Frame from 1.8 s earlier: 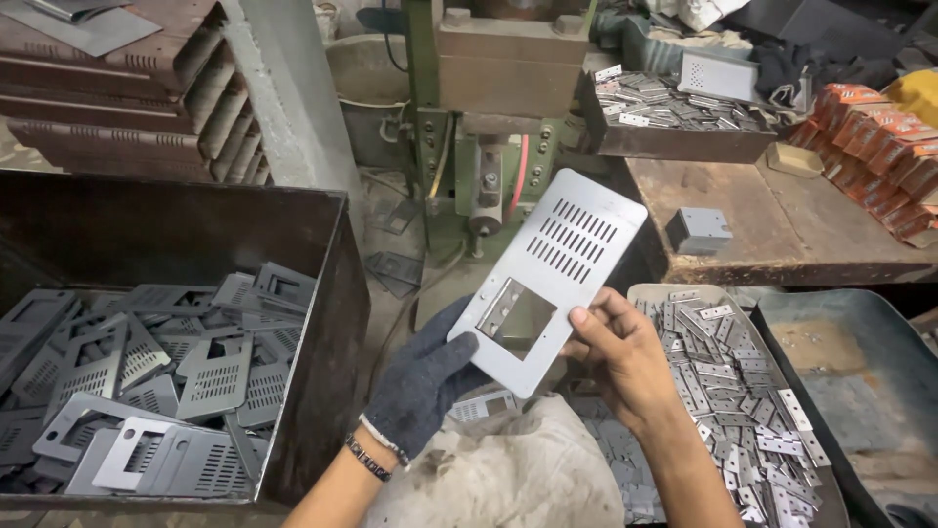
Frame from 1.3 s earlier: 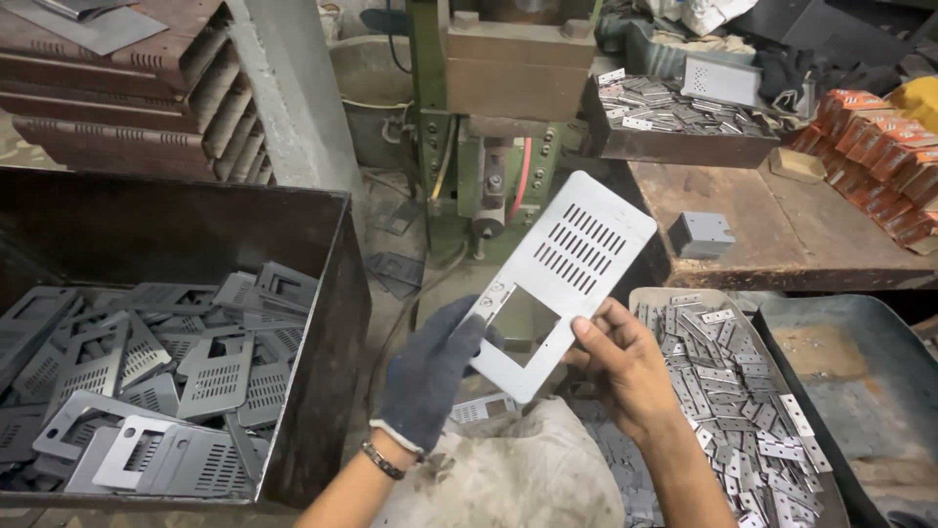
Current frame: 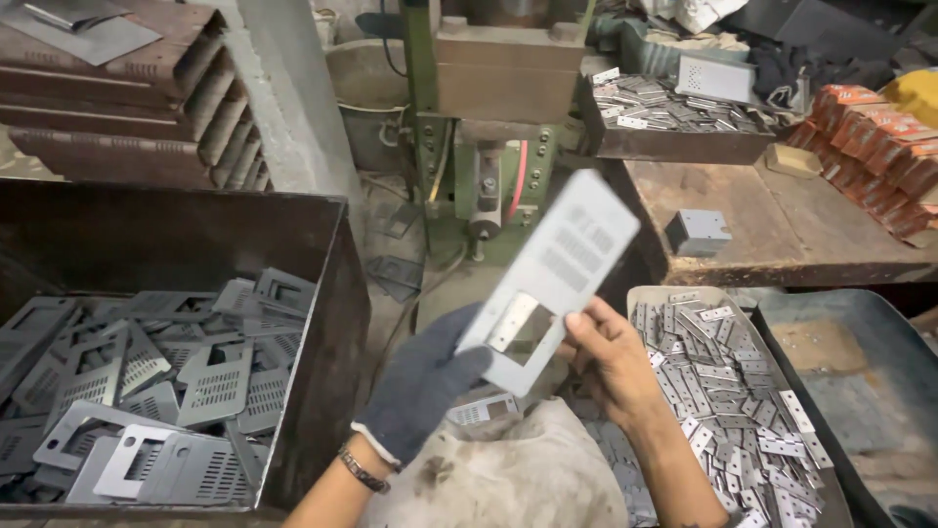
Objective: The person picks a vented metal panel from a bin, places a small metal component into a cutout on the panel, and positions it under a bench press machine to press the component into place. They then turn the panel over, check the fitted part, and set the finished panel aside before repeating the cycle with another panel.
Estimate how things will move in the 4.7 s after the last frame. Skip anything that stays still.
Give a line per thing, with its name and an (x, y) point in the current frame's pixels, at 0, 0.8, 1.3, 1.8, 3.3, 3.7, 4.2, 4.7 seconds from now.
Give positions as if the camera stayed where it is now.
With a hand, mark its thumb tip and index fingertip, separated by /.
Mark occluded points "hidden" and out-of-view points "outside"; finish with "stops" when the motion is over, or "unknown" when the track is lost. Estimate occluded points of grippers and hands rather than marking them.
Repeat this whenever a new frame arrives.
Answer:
vented grey metal panel with hinge: (548, 283) (474, 331) (497, 316) (510, 292) (520, 307) (521, 305) (523, 300) (528, 294)
small square grey metal plate: (705, 224) (707, 229) (622, 214) (510, 325) (507, 340) (507, 336) (509, 331) (513, 328)
left hand: (484, 355)/(491, 311) (430, 382)/(434, 352) (447, 364)/(456, 343) (471, 350)/(481, 317) (473, 356)/(478, 330) (472, 351)/(478, 328) (472, 343)/(480, 324) (476, 342)/(480, 319)
right hand: (575, 317)/(559, 296) (683, 244)/(740, 238) (624, 244)/(659, 206) (521, 364)/(536, 291) (542, 320)/(545, 308) (543, 319)/(545, 308) (546, 314)/(550, 303) (552, 312)/(555, 298)

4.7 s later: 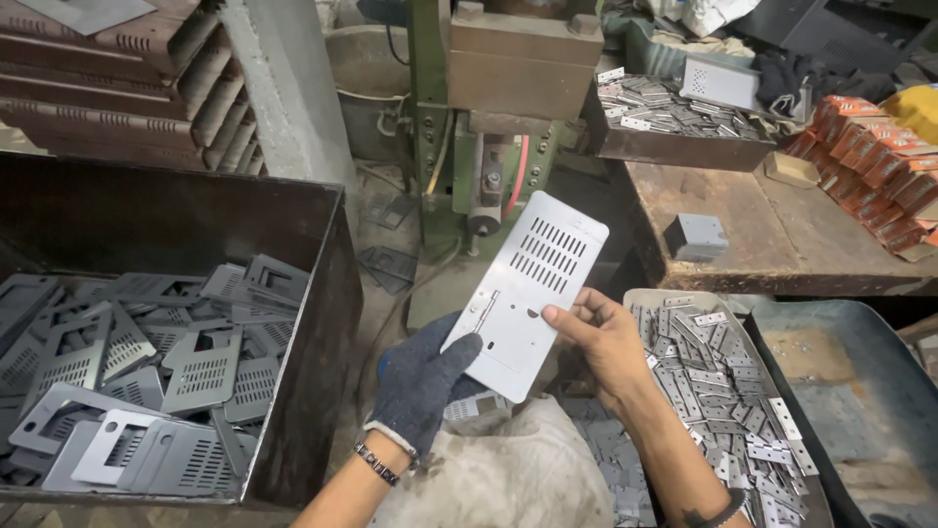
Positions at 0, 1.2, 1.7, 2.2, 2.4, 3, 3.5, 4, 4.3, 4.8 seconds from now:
vented grey metal panel with hinge: (526, 295) (523, 172) (514, 185) (519, 167) (513, 187) (523, 167) (521, 178) (555, 199) (562, 252) (562, 284)
small square grey metal plate: (510, 329) (513, 198) (512, 202) (514, 193) (519, 196) (525, 186) (524, 187) (528, 233) (519, 289) (469, 269)
left hand: (472, 341)/(476, 318) (477, 202)/(479, 189) (479, 215)/(483, 199) (486, 226)/(481, 197) (488, 224)/(485, 197) (495, 213)/(491, 187) (497, 210)/(489, 187) (494, 269)/(489, 219) (525, 342)/(496, 244) (476, 270)/(467, 260)
right hand: (549, 313)/(551, 299) (547, 174)/(551, 177) (547, 173)/(547, 174) (549, 166)/(559, 170) (558, 166)/(554, 165) (557, 158)/(555, 163) (572, 152)/(567, 156) (593, 184)/(572, 182) (584, 262)/(575, 251) (592, 294)/(581, 280)

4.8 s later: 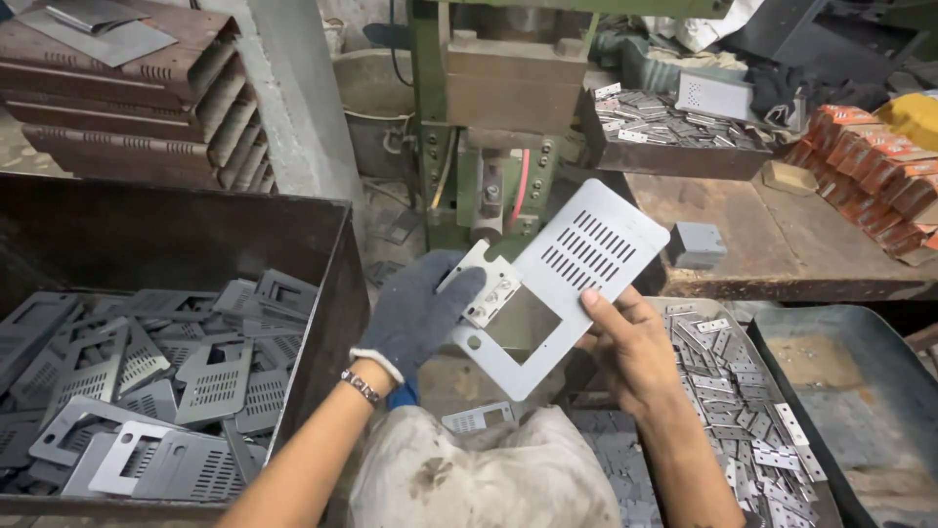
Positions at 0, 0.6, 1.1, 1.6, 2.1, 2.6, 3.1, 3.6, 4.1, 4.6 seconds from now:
vented grey metal panel with hinge: (560, 287) (546, 288) (543, 285) (554, 294) (555, 301) (546, 305) (557, 302) (543, 309) (558, 301) (565, 296)
small square grey metal plate: (469, 274) hidden hidden hidden hidden (469, 289) (454, 303) (452, 313) (501, 325) (507, 336)
left hand: (476, 275)/(468, 266) (495, 274)/(475, 270) (497, 259)/(481, 254) (511, 270)/(500, 270) (516, 283)/(502, 288) (488, 309)/(482, 279) (476, 308)/(475, 282) (480, 313)/(471, 292) (487, 312)/(463, 259) (499, 315)/(486, 287)
right hand: (590, 297)/(580, 284) (548, 296)/(547, 292) (536, 296)/(539, 295) (547, 305)/(552, 308) (548, 316)/(554, 320) (559, 307)/(556, 305) (555, 331)/(560, 301) (558, 342)/(563, 316) (589, 313)/(583, 291) (569, 305)/(569, 282)

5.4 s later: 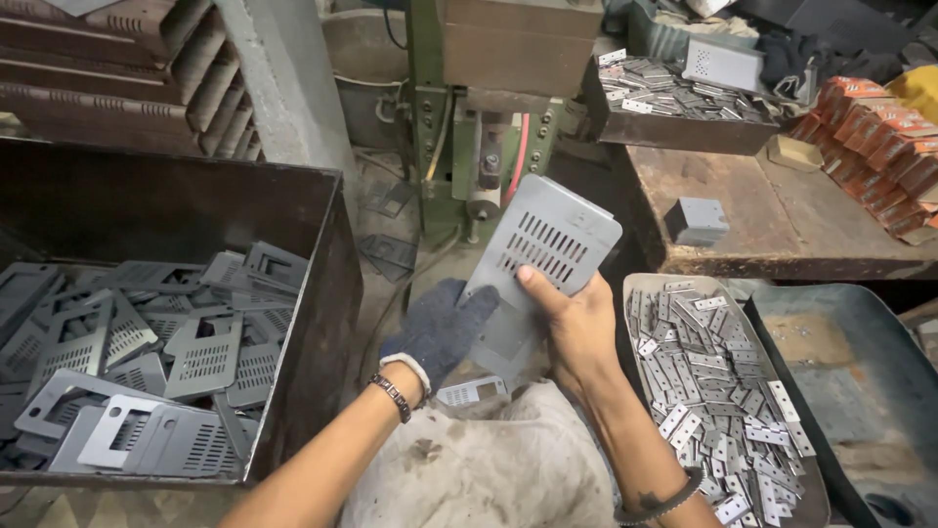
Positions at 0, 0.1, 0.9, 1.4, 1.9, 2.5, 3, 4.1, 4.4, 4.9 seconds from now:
vented grey metal panel with hinge: (531, 274) (531, 276) (608, 302) (723, 361) (782, 425) (802, 443) (873, 452) (692, 436) (771, 406) (768, 420)
small square grey metal plate: (504, 327) (504, 329) (583, 351) (675, 398) (689, 380) (722, 406) hidden (660, 382) (689, 337) (704, 353)
left hand: (491, 294)/(474, 300) (490, 295)/(473, 300) (571, 319)/(560, 326) (684, 368)/(676, 351) (690, 376)/(688, 372) (734, 411)/(715, 399) (777, 404)/(800, 385) (655, 397)/(637, 390) (686, 346)/(670, 365) (629, 375)/(656, 365)
right hand: (523, 274)/(528, 253) (524, 276)/(530, 256) (611, 290)/(619, 270) (748, 348)/(744, 335) (836, 416)/(824, 398) (860, 442)/(848, 426) (775, 424)/(812, 383) (876, 490)/(838, 470) (736, 456)/(774, 414) (697, 423)/(753, 428)

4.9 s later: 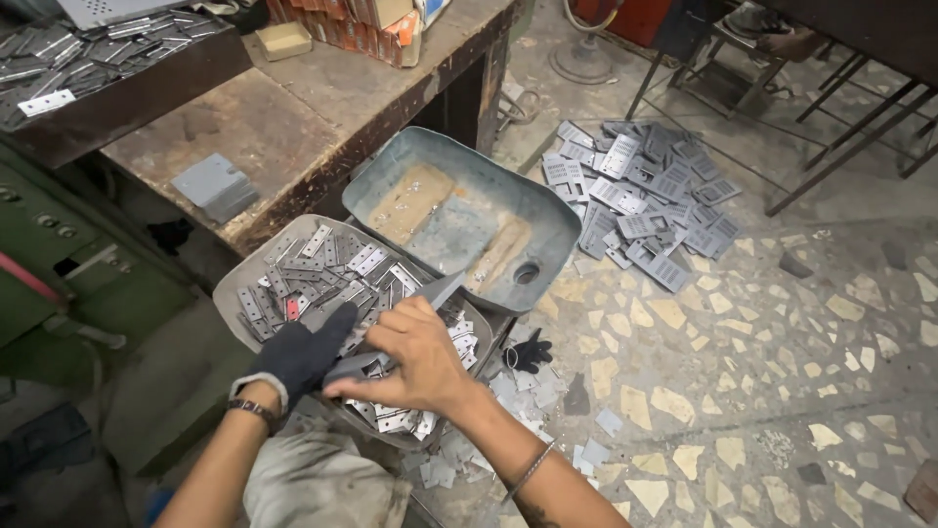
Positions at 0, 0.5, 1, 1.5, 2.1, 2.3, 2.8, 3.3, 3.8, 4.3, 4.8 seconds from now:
vented grey metal panel with hinge: (425, 302) (434, 290) (414, 301) (417, 311) (417, 319) (418, 324) (411, 366) (413, 370) (406, 374) (403, 408) (382, 455)
small square grey metal plate: (329, 307) (347, 314) (366, 321) (343, 324) (332, 330) (335, 335) (336, 359) (367, 381) (357, 371) (329, 374) (333, 410)
left hand: (331, 347)/(348, 314) (356, 317)/(356, 316) (358, 306)/(369, 309) (365, 336)/(371, 320) (352, 347)/(363, 324) (353, 364)/(366, 328) (349, 403)/(372, 361) (343, 357)/(367, 316) (327, 307)/(389, 300) (234, 279)/(343, 341) (339, 275)/(351, 375)
right hand: (333, 402)/(380, 356) (365, 362)/(395, 349) (418, 309)/(429, 329) (422, 363)/(438, 357) (423, 489)/(448, 375) (436, 474)/(456, 379) (496, 408)/(471, 395) (510, 455)/(471, 392) (501, 482)/(462, 401) (514, 431)/(462, 403) (443, 478)/(437, 446)

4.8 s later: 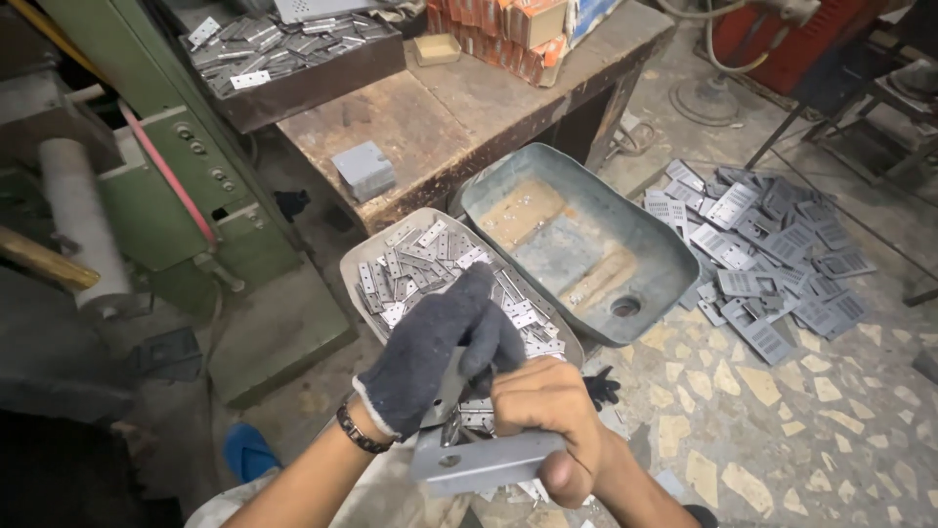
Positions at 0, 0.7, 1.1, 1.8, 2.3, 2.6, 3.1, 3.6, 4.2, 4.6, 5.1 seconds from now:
vented grey metal panel with hinge: (488, 440) (453, 392) (498, 340) (496, 345) (498, 354) (508, 353) (531, 364) (450, 328) (344, 366) (237, 340) (186, 358)
small square grey metal plate: (446, 389) hidden hidden (438, 345) (437, 349) (457, 339) (488, 304) (407, 268) (280, 328) (169, 339) (129, 371)
left hand: (472, 266)/(464, 360) (460, 295)/(466, 258) (488, 295)/(501, 278) (466, 282)/(472, 300) (447, 278)/(472, 299) (447, 240)/(494, 290) (461, 289)/(500, 273) (382, 271)/(396, 282) (247, 304)/(255, 267) (110, 344)/(110, 315) (66, 387)/(63, 371)
right hand: (560, 474)/(530, 446) (476, 389)/(495, 391) (452, 417)/(502, 378) (487, 451)/(521, 391) (491, 470)/(523, 414) (507, 485)/(533, 424) (683, 359)/(580, 388) (549, 259)/(464, 256) (394, 349)/(296, 352) (429, 292)/(321, 304) (266, 344)/(269, 320)

